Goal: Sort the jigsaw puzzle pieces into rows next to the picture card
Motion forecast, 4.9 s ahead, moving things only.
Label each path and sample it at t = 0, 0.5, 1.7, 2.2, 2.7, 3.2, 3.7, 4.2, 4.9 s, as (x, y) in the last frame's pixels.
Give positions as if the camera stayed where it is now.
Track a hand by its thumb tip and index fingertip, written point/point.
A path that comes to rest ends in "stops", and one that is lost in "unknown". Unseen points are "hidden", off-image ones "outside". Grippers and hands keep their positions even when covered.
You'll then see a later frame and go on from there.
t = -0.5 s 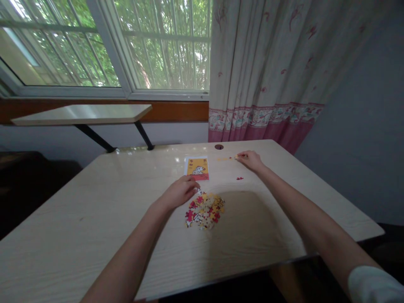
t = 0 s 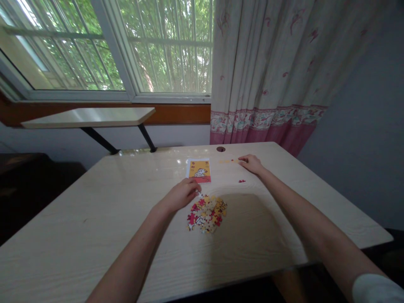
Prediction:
red and white puzzle piece: (242, 181) (242, 181) (242, 181) (242, 181) (242, 181) (241, 181) (240, 181) (226, 180) (228, 184)
white puzzle piece with black lines: (201, 194) (201, 195) (218, 194) (221, 187) (239, 169) (227, 187) stops
left hand: (196, 193)/(200, 193) (194, 194)/(199, 193) (216, 196)/(217, 191) (213, 189)/(214, 182) (199, 184)/(201, 184) (198, 186)/(201, 185) stops
right hand: (240, 162)/(239, 160) (238, 174)/(236, 174) (222, 198)/(219, 190) (226, 190)/(225, 185) (244, 172)/(243, 168) (230, 189)/(229, 185) (242, 181)/(241, 180) (229, 181)/(227, 181) (230, 189)/(227, 186)

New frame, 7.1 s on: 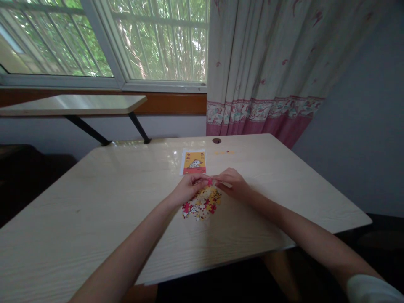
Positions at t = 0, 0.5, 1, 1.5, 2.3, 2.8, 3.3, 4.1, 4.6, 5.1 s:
pink puzzle piece: (210, 181) (210, 184) (216, 177) (228, 167) (232, 175) (231, 174) (231, 174) hidden hidden hidden
yellow puzzle piece with red mark: hidden hidden hidden hidden hidden hidden (197, 189) (211, 182) stops
left hand: (210, 183)/(212, 183) (209, 183)/(209, 175) (205, 178)/(207, 173) (196, 187)/(193, 191) (194, 191)/(195, 193) (196, 188)/(192, 194) (199, 194)/(195, 194) unknown
right hand: (217, 185)/(211, 180) (213, 188)/(213, 182) (219, 181)/(218, 176) (230, 170)/(230, 166) (233, 177)/(233, 174) (233, 177)/(233, 173) (234, 175)/(232, 172) (214, 188)/(215, 184) (217, 183)/(218, 185) (215, 187)/(214, 180)

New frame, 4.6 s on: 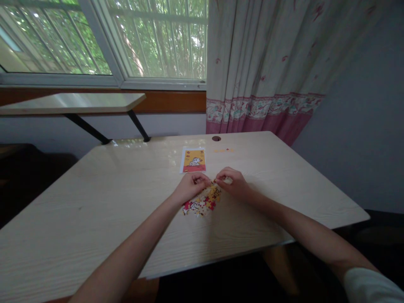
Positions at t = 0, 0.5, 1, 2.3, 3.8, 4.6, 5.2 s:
yellow puzzle piece with red mark: (213, 181) (211, 180) (225, 163) (237, 150) (235, 150) (233, 150) hidden
yellow puzzle piece with dark mark: hidden hidden hidden hidden hidden (199, 185) (195, 170)
left hand: (211, 184)/(209, 186) (208, 184)/(208, 185) (200, 179)/(201, 179) (196, 193)/(197, 188) (197, 188)/(197, 190) (198, 187)/(198, 189) (198, 169)/(195, 171)
right hand: (217, 180)/(218, 182) (214, 185)/(213, 177) (227, 170)/(224, 163) (238, 151)/(238, 149) (237, 151)/(235, 150) (235, 151)/(233, 149) (230, 153)/(227, 151)

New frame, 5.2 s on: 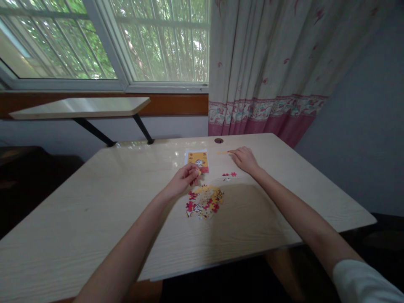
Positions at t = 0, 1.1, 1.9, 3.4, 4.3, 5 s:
yellow puzzle piece with dark mark: (199, 173) (207, 174) (235, 145) (238, 151) stops
yellow puzzle piece: hidden hidden hidden (202, 188) (206, 180) (209, 175)
left hand: (202, 171)/(199, 173) (206, 176)/(203, 173) (199, 185)/(200, 186) (201, 192)/(202, 189) (208, 183)/(200, 177) (206, 178)/(205, 173)
right hand: (233, 156)/(230, 153) (211, 176)/(208, 170) (235, 149)/(235, 146) (222, 171)/(218, 170) (209, 185)/(207, 180) (212, 178)/(211, 172)

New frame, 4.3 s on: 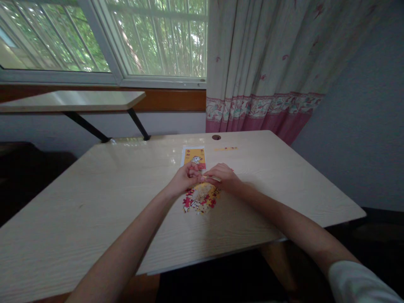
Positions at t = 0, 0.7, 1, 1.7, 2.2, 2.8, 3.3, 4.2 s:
yellow puzzle piece: (203, 176) (206, 171) (207, 171) (223, 153) (231, 173) (225, 180) stops
left hand: (204, 179)/(197, 173) (203, 174)/(202, 169) (203, 174)/(203, 169) (198, 176)/(201, 177) (197, 177)/(199, 179) (197, 178)/(199, 180) (198, 181)/(200, 182) (200, 187)/(204, 184)
right hand: (206, 180)/(204, 176) (209, 174)/(208, 168) (209, 174)/(209, 169) (226, 157)/(226, 153) (232, 176)/(232, 172) (229, 184)/(229, 181) stops

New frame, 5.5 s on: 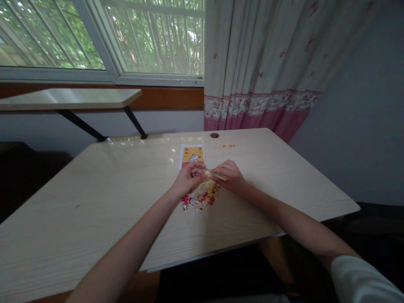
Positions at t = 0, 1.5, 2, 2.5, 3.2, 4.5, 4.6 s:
yellow puzzle piece: (208, 173) (232, 169) (232, 178) stops
yellow puzzle piece: hidden hidden hidden hidden (202, 182) (212, 178) (211, 178)
left hand: (208, 176)/(205, 168) (192, 180)/(193, 182) (193, 180)/(193, 182) (194, 180)/(194, 182) (199, 180)/(200, 180) (211, 178)/(203, 177) unknown
right hand: (212, 178)/(210, 173) (235, 170)/(234, 168) (236, 180)/(234, 177) (237, 179)/(234, 176) (235, 179)/(232, 177) (214, 181)/(212, 175) (214, 181)/(212, 176)

